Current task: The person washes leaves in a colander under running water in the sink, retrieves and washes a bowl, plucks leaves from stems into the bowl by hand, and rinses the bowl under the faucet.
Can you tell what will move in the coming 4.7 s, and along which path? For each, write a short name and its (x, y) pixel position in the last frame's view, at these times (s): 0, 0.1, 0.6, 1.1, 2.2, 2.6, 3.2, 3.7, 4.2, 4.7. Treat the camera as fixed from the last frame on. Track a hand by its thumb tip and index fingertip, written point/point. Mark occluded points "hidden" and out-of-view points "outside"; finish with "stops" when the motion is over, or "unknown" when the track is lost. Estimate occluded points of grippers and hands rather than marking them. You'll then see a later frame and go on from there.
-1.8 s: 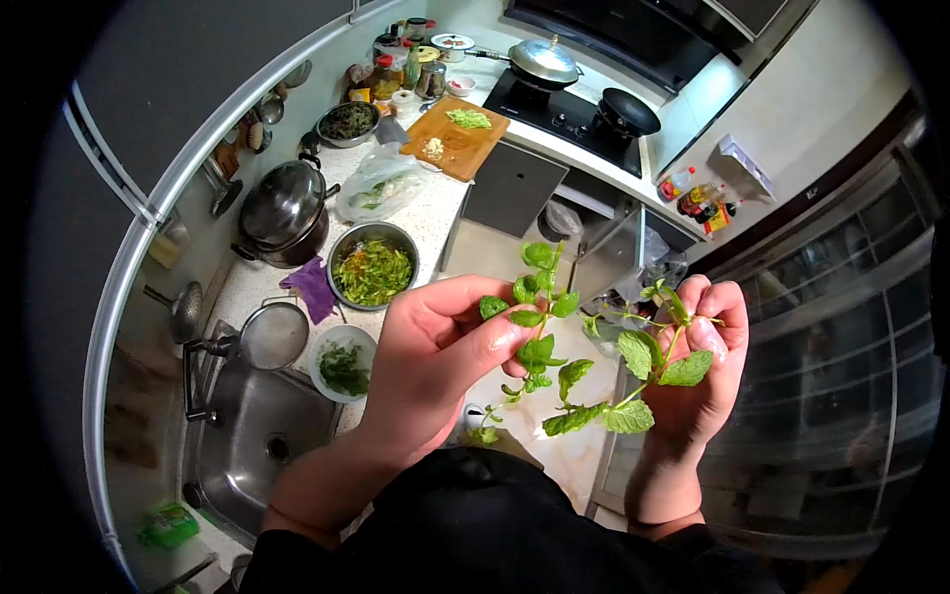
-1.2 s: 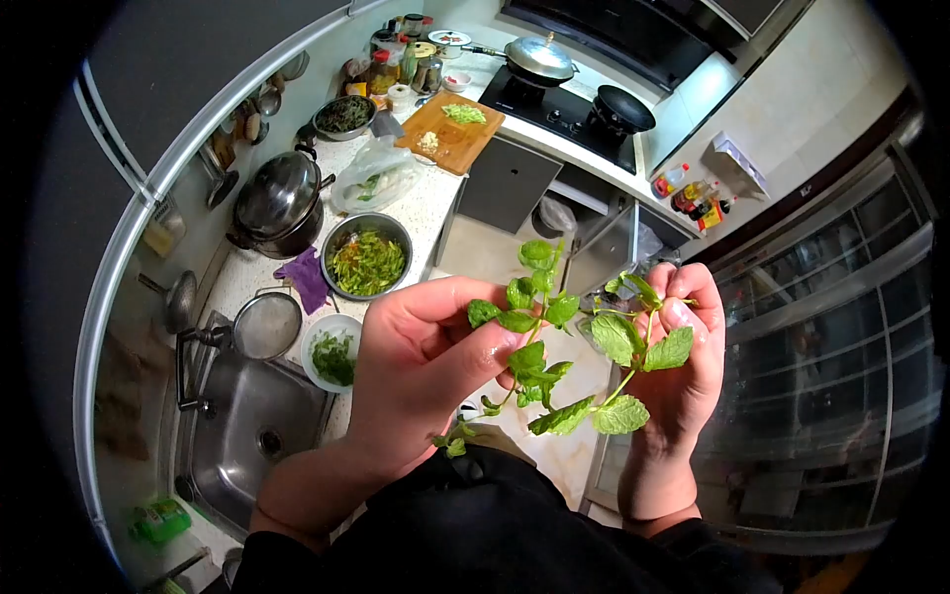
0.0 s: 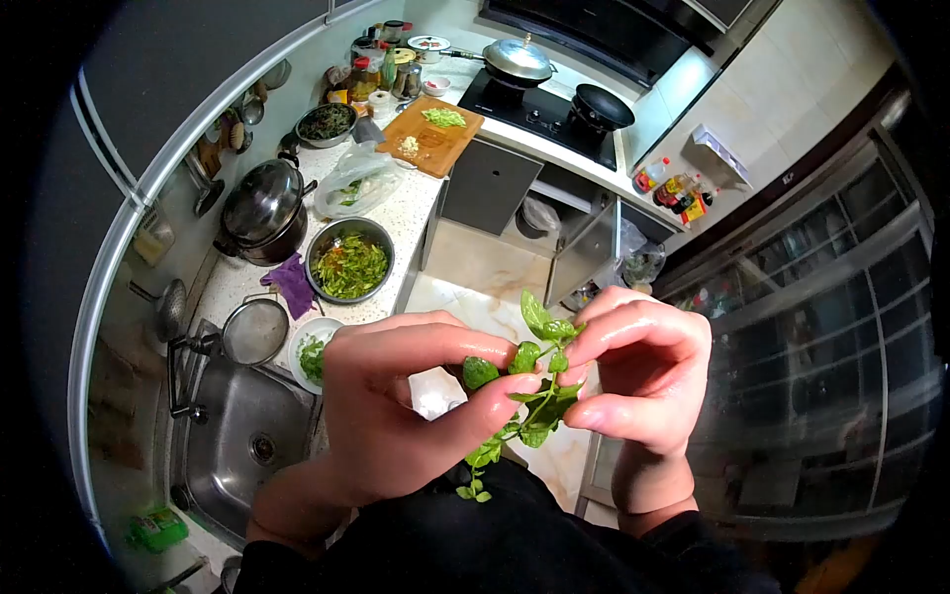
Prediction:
small-leaved mint sprig: (537, 361) (541, 366) (533, 372) (530, 352) (527, 363) (385, 342) (268, 317) (251, 324) stops
large-leaved mint sprig: (505, 438) (507, 445) (527, 451) (532, 439) (545, 446) (535, 439) (482, 343) (469, 351) (650, 303) (717, 136)
left hand: (515, 392)/(520, 367) (516, 395)/(508, 375) (515, 401)/(509, 382) (515, 405)/(517, 369) (492, 412)/(504, 400) outside (255, 326)/(251, 320) (361, 306)/(386, 282) (636, 351)/(644, 329) (690, 139)/(691, 134)
right hand: (563, 421)/(570, 355) (563, 412)/(571, 362) (565, 424)/(561, 383) (595, 368)/(568, 371) (625, 371)/(583, 378) (603, 397)/(589, 378) (575, 331)/(566, 284) (557, 308)/(550, 283) (657, 286)/(646, 269) (578, 222)/(570, 222)

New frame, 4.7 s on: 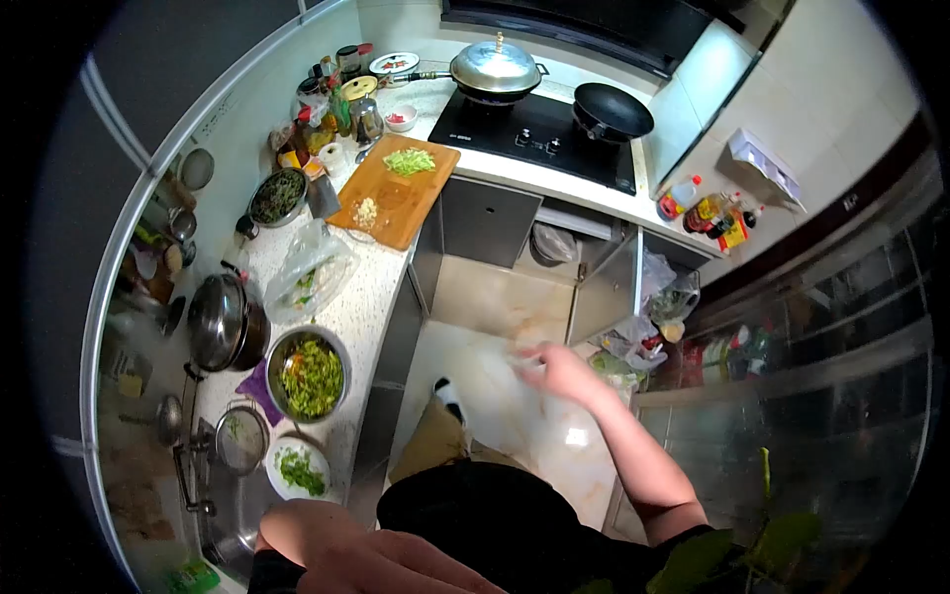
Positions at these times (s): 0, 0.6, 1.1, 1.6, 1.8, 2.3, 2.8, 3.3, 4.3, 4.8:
large-leaved mint sprig: (727, 552) outside outside outside outside (512, 5) (459, 37) (436, 40) (410, 37) (392, 34)
domed metal wok lid: (494, 67) (494, 67) (490, 63) (513, 49) (555, 52) (576, 58) (495, 59) (485, 63) (490, 71) (490, 71)
left hand: outside outside outside outside outside outside/(482, 3) (431, 26)/(432, 34) (406, 33)/(411, 41) (378, 38)/(384, 43) (342, 45)/(364, 47)
right hand: (538, 369)/(532, 359) (556, 109)/(556, 111) (492, 31)/(496, 29) (531, 10)/(536, 14) (569, 12)/(573, 18) (589, 22)/(595, 26) (503, 23)/(506, 24) (492, 28)/(498, 25) (481, 91)/(490, 102) (409, 21)/(403, 28)

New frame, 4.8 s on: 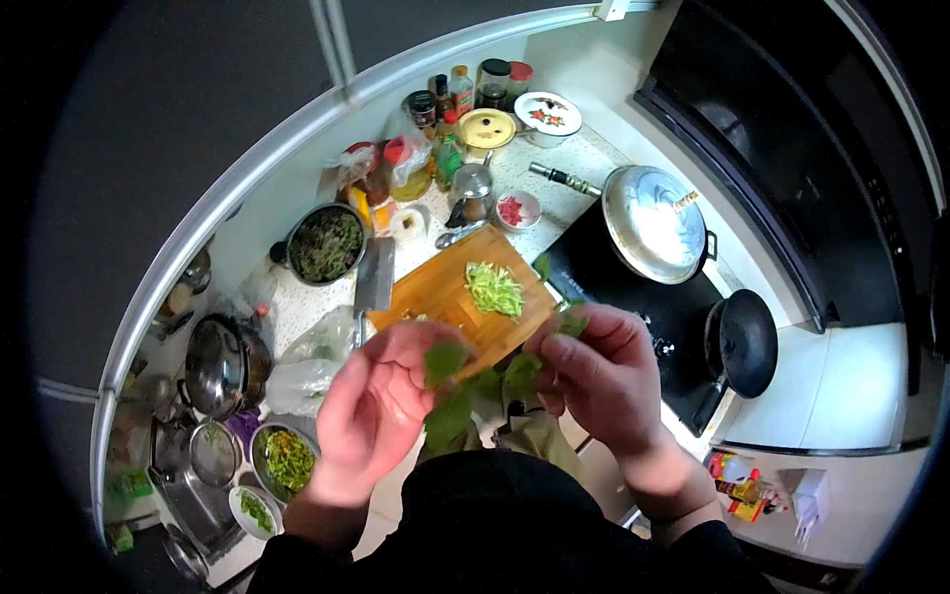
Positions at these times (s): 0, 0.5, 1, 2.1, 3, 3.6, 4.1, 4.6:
large-leaved mint sprig: (490, 379) outside outside hidden hidden hidden hidden hidden
left hand: (353, 367)/(424, 338) outside outside unknown
right hand: (553, 346)/(532, 347) outside unknown

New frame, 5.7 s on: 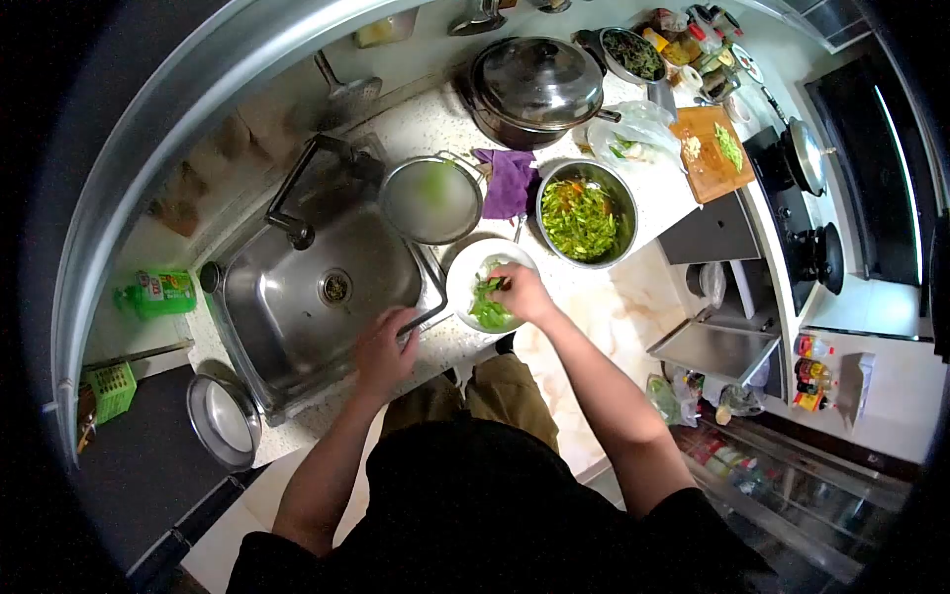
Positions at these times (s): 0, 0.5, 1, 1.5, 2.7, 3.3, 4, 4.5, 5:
long-stemmed mint sprig: (493, 290) (496, 278) (501, 286) (505, 285) (569, 319) (579, 349) (563, 331) (576, 314) (553, 310)
left hand: (416, 330)/(413, 310) (482, 289)/(480, 272) (484, 295)/(487, 268) (497, 270)/(502, 254) (525, 329)/(532, 304) (513, 327)/(543, 298) (508, 329)/(540, 319) (538, 358)/(540, 308) (536, 334)/(543, 286)
right hand: (492, 295)/(494, 280) (521, 273)/(510, 262) (531, 264)/(528, 255) (521, 298)/(531, 267) (606, 387)/(634, 301) (592, 349)/(579, 310) (608, 327)/(559, 306) (589, 345)/(584, 306) (589, 311)/(594, 271)

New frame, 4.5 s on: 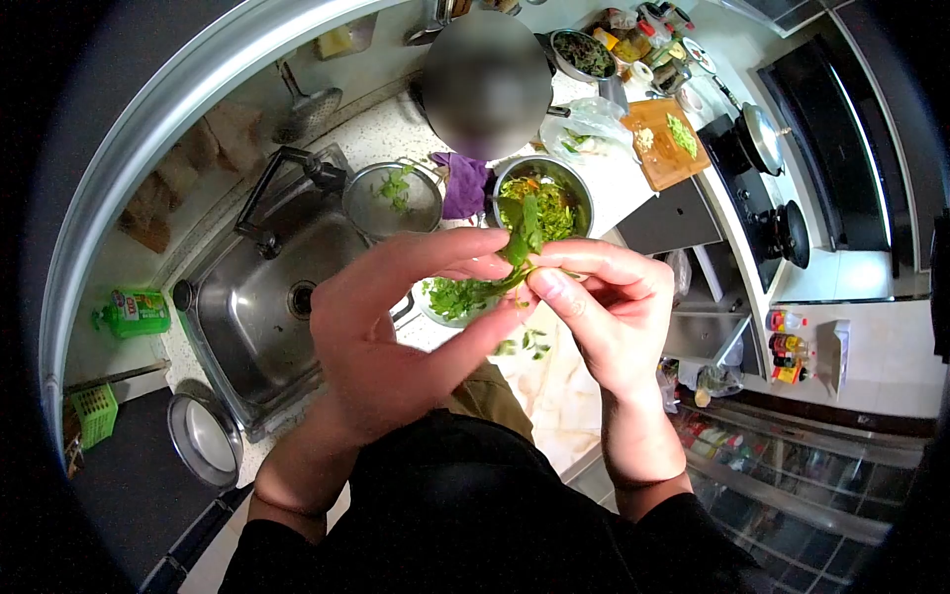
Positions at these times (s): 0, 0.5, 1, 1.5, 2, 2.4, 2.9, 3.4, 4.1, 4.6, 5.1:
long-stemmed mint sprig: (521, 260) (502, 258) (503, 281) (506, 300) (527, 312) (521, 312) (525, 313) (418, 271) (511, 314) (528, 325) (552, 356)
left hand: (491, 306)/(485, 251) (487, 283)/(487, 232) (480, 276)/(480, 255) (475, 336)/(474, 346) (483, 356)/(532, 383) (508, 362)/(505, 337) (469, 306)/(483, 298) (403, 269)/(398, 251) (466, 319)/(465, 307) (471, 320)/(486, 291) (478, 389)/(477, 389)
right hand: (538, 289)/(529, 254) (533, 257)/(534, 221) (526, 270)/(526, 215) (560, 282)/(545, 252) (558, 319)/(549, 296) (594, 303)/(579, 278) (566, 304)/(558, 240) (543, 239)/(539, 227) (564, 280)/(539, 239) (589, 317)/(563, 289) (583, 359)/(596, 335)

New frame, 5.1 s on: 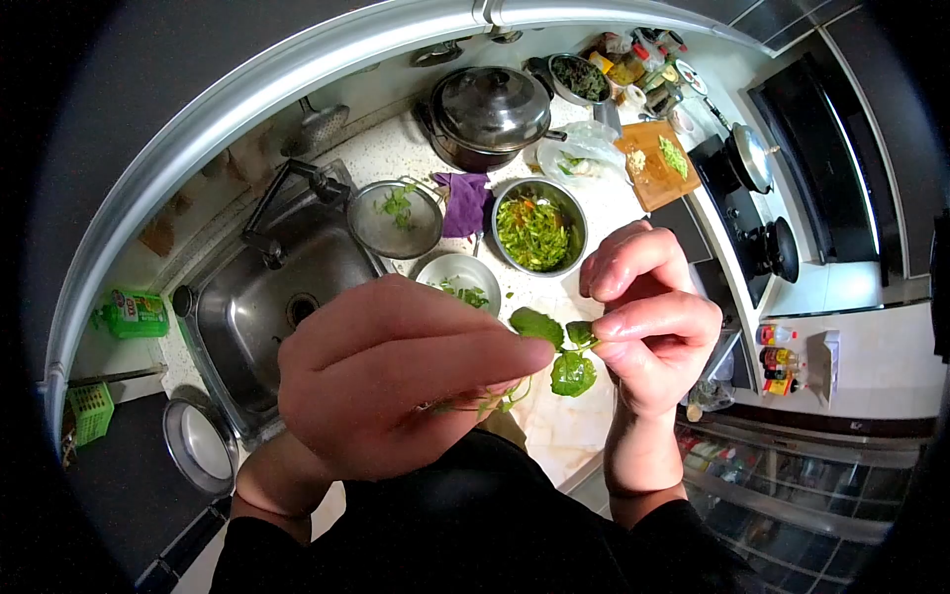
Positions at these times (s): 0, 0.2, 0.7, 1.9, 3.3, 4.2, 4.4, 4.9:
long-stemmed mint sprig: (558, 352) (560, 345) (536, 337) (444, 238) (406, 203) hidden hidden hidden
small piece of mint: hidden hidden hidden hidden hidden hidden (463, 271) (213, 274)
left hand: (501, 374)/(507, 366) (493, 373)/(512, 354) (509, 351)/(509, 275) (434, 277)/(421, 231) (481, 316)/(469, 298) (463, 332)/(454, 314) (456, 327)/(451, 307) (283, 408)/(278, 400)
right hand: (587, 348)/(598, 327) (589, 359)/(614, 325) (553, 351)/(562, 328) (538, 327)/(537, 325) (488, 291)/(485, 289) (465, 281)/(463, 281) (472, 262)/(463, 261) (216, 300)/(208, 299)

